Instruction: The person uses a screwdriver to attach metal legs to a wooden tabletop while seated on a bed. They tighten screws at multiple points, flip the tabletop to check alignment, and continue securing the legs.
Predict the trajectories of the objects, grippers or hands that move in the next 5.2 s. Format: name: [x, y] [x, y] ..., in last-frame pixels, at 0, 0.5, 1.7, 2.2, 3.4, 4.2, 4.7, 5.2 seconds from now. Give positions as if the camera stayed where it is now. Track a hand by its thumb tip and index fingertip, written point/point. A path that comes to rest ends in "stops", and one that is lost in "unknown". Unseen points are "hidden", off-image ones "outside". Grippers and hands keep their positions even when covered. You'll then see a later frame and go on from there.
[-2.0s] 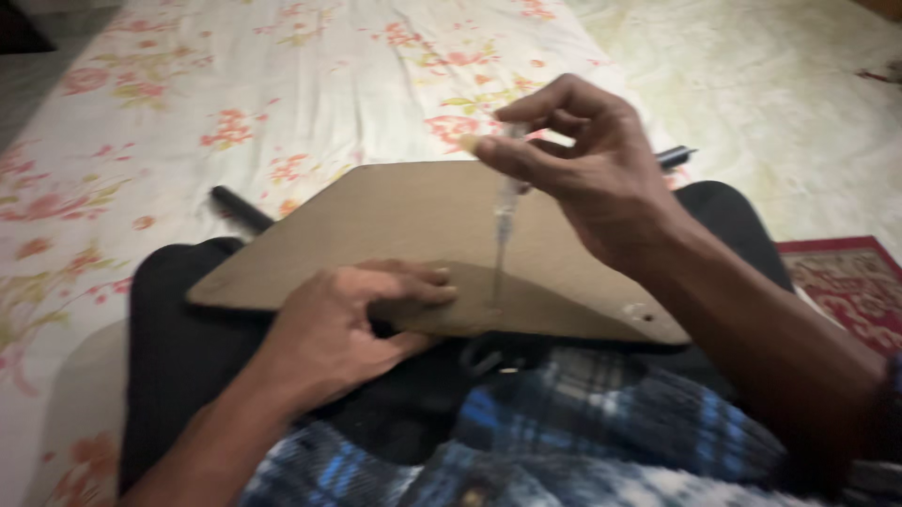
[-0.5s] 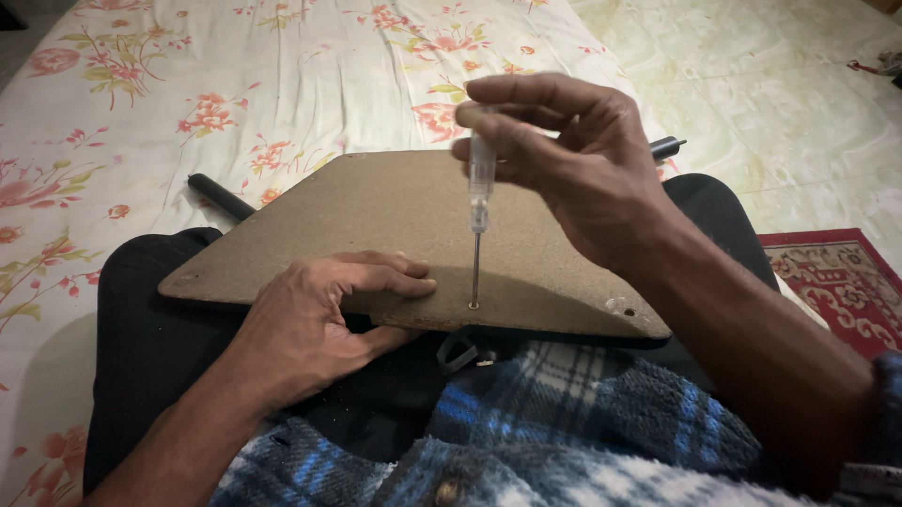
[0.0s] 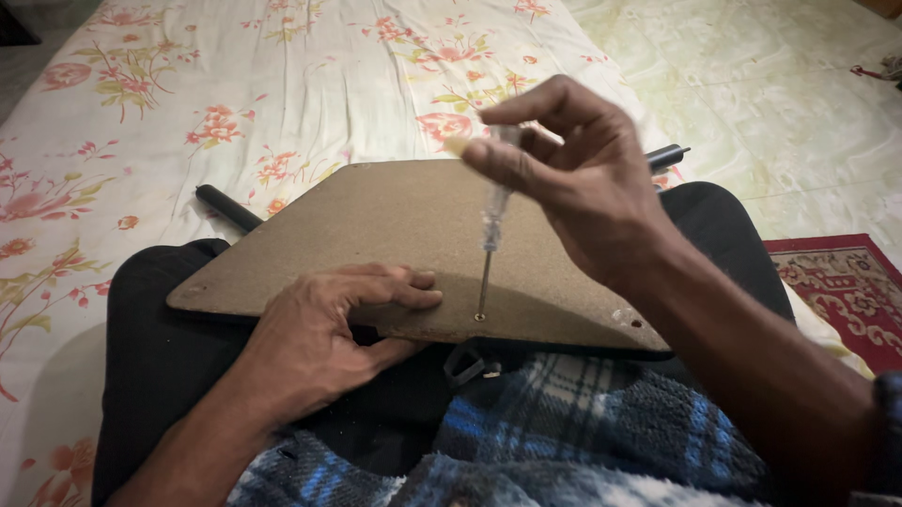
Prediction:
clear-handled screwdriver: [493, 221] [482, 215] [493, 214] [481, 221] [490, 216] [500, 203] [505, 208] [542, 258]
left hand: [420, 349]/[430, 306] [421, 347]/[433, 300] [420, 343]/[433, 300] [417, 350]/[433, 299] [455, 348]/[473, 344] [501, 376]/[494, 365] [486, 362]/[497, 344] [491, 356]/[490, 338]
right hand: [487, 151]/[497, 134] [497, 155]/[480, 121] [511, 154]/[510, 126] [498, 170]/[488, 129] [481, 176]/[471, 111] [486, 156]/[482, 91] [498, 161]/[488, 101] [511, 314]/[485, 297]

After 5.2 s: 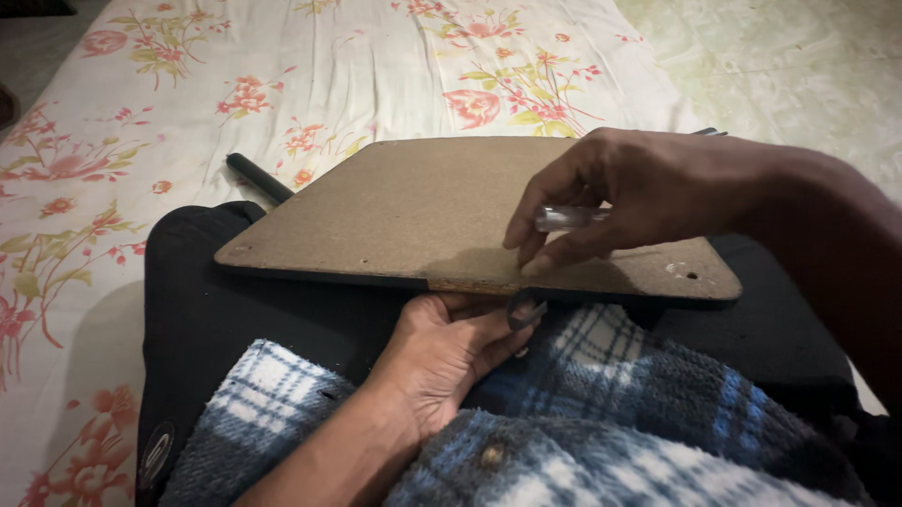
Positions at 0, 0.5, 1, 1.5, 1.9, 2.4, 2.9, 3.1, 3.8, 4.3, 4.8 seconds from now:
wooden tabletop with black handle: [469, 214] [464, 215] [466, 215] [464, 214] [466, 210] [475, 209] [474, 210] [475, 211] [462, 130] [610, 60] [353, 76]
clear-handled screwdriver: [581, 217] [568, 214] [561, 216] [541, 203] [566, 203] [615, 61] [753, 132] [769, 134] [647, 146] hidden hidden
small metal screw: [524, 272] [522, 270] [524, 270] [523, 263] [511, 264] [521, 139] [648, 134] hidden hidden hidden hidden
left hand: [523, 312]/[521, 298] [528, 316]/[523, 290] [530, 314]/[529, 295] [526, 307]/[526, 290] [531, 303]/[520, 283] [523, 293]/[527, 285] [450, 248]/[474, 265] [435, 243]/[460, 255] [383, 102]/[407, 117] [471, 170]/[454, 97] outside
right hand: [547, 271]/[520, 256] [536, 264]/[516, 259] [544, 286]/[520, 279] [552, 270]/[546, 261] [524, 281]/[515, 272] [537, 106]/[532, 90] [651, 114]/[656, 114] [665, 127]/[664, 121] [644, 175]/[627, 105] [651, 68]/outside [507, 310]/[498, 285]

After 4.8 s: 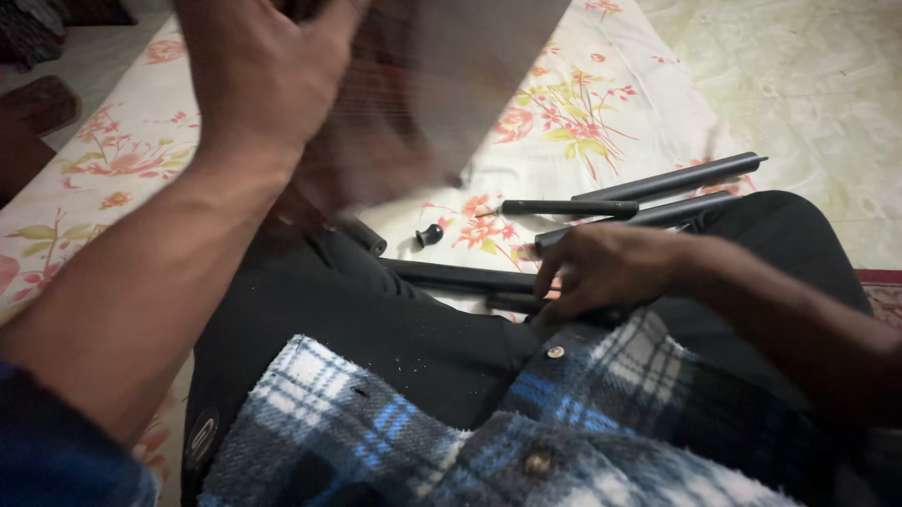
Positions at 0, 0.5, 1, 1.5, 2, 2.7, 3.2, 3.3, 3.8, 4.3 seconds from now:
wooden tabletop with black handle: [409, 92] [477, 183] [443, 229] [444, 228] [443, 227] [447, 224] [450, 216] [446, 217] [430, 208] [515, 192]
clear-handled screwdriver: hidden hidden hidden [765, 307] [754, 246] [738, 147] [746, 182] [739, 188] [695, 277] [800, 261]
black handle bar: [543, 304] [735, 274] [677, 281] [627, 312] [647, 216] [541, 152] [635, 135] [615, 159] [606, 162] [606, 162]
left hand: outside [371, 140]/[369, 149] [337, 215]/[347, 229] [355, 224]/[361, 225] [359, 219]/[366, 220] [361, 210]/[370, 217] [340, 210]/[356, 213] [337, 208]/[353, 208] [336, 211]/[336, 203] [510, 232]/[506, 228]
right hand: [540, 329]/[529, 303] [711, 294]/[689, 275] [690, 250]/[679, 251] [656, 344]/[612, 309] [729, 139]/[716, 171] [676, 146]/[661, 164] [666, 143]/[688, 128] [670, 152]/[678, 132] [644, 204]/[638, 224] [713, 169]/[704, 186]

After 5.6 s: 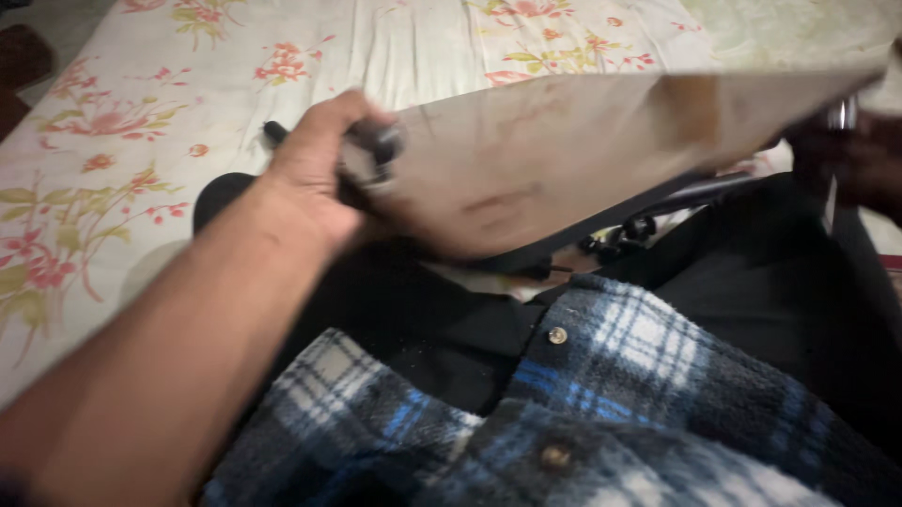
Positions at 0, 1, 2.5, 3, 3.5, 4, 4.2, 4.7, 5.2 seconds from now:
wooden tabletop with black handle: [578, 158] [554, 175] [501, 156] [506, 122] [505, 112] [510, 114] [508, 118] [511, 117] [514, 127]
clear-handled screwdriver: [837, 158] hidden [609, 234] [575, 225] [594, 213] [585, 213] [583, 215] [585, 214] [589, 222]
left hand: [379, 116]/[372, 125] [476, 193]/[479, 200] [554, 205]/[538, 186] [552, 134]/[511, 132] [561, 114]/[497, 135] [562, 114]/[506, 137] [562, 116]/[504, 137] [565, 117]/[503, 137] [569, 125]/[559, 136]
right hand: [772, 149]/[750, 159] [748, 154]/[720, 149] [616, 211]/[600, 216] [599, 243]/[560, 239] [605, 214]/[572, 198] [600, 221]/[564, 204] [602, 221]/[565, 202] [608, 223]/[568, 202] [606, 227]/[575, 212]

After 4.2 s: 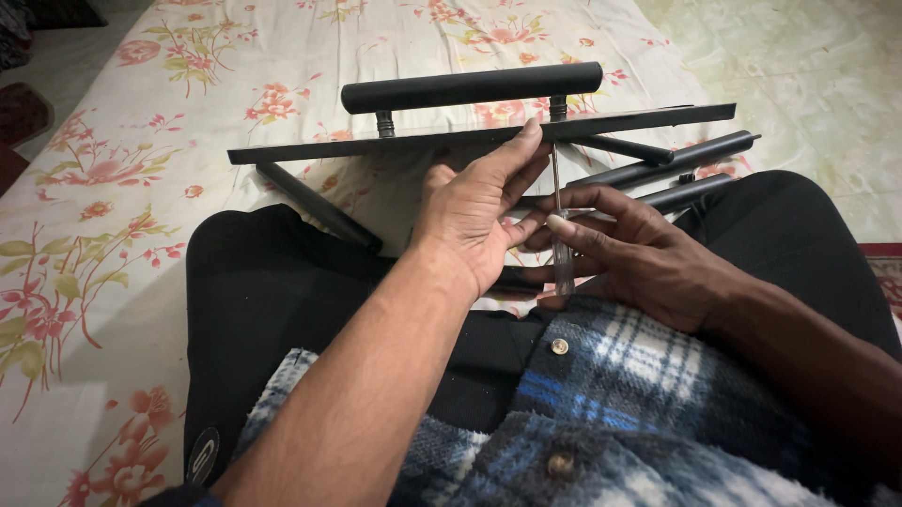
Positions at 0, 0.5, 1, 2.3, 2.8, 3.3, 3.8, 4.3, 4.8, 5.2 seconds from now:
wooden tabletop with black handle: [482, 134] [485, 133] [488, 142] [484, 121] [484, 110] [488, 106] [487, 91] [484, 83] stops
clear-handled screwdriver: [560, 221] [561, 220] [566, 228] [572, 209] [572, 204] [571, 200] [569, 181] [566, 166] stops
left hand: [530, 129]/[481, 153] [533, 130]/[480, 153] [539, 137]/[531, 148] [535, 108]/[532, 117] [531, 99]/[531, 100] [538, 95]/[539, 104] [539, 60]/[543, 71] [535, 45]/[534, 54] stops
right hand: [577, 225]/[542, 210] [583, 227]/[545, 211] [582, 231]/[553, 219] [583, 226]/[554, 193] [583, 220]/[554, 187] [581, 216]/[556, 179] [578, 199]/[553, 159] [571, 183]/[557, 135] stops

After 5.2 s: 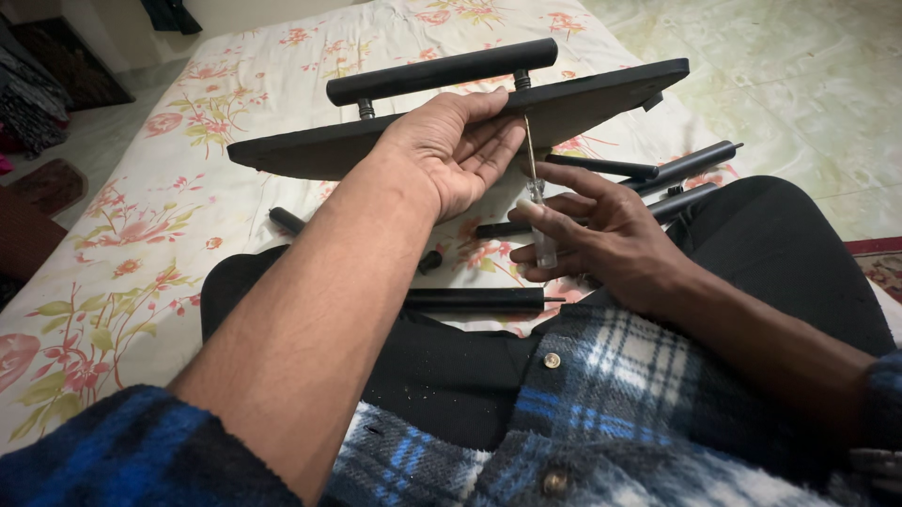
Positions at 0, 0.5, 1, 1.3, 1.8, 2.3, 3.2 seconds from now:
clear-handled screwdriver: [537, 194] [535, 196] [535, 193] [538, 190] [591, 141] [615, 139] [631, 167]
left hand: [499, 94]/[498, 100] [498, 93]/[494, 98] [493, 90]/[495, 96] [494, 87]/[491, 87] [497, 81]/[486, 97] [499, 84]/[506, 103] [502, 87]/[517, 113]
right hand: [539, 213]/[528, 164] [544, 211]/[520, 168] [545, 207]/[524, 161] [541, 207]/[532, 155] [567, 129]/[544, 140] [590, 108]/[545, 109] [616, 113]/[618, 119]

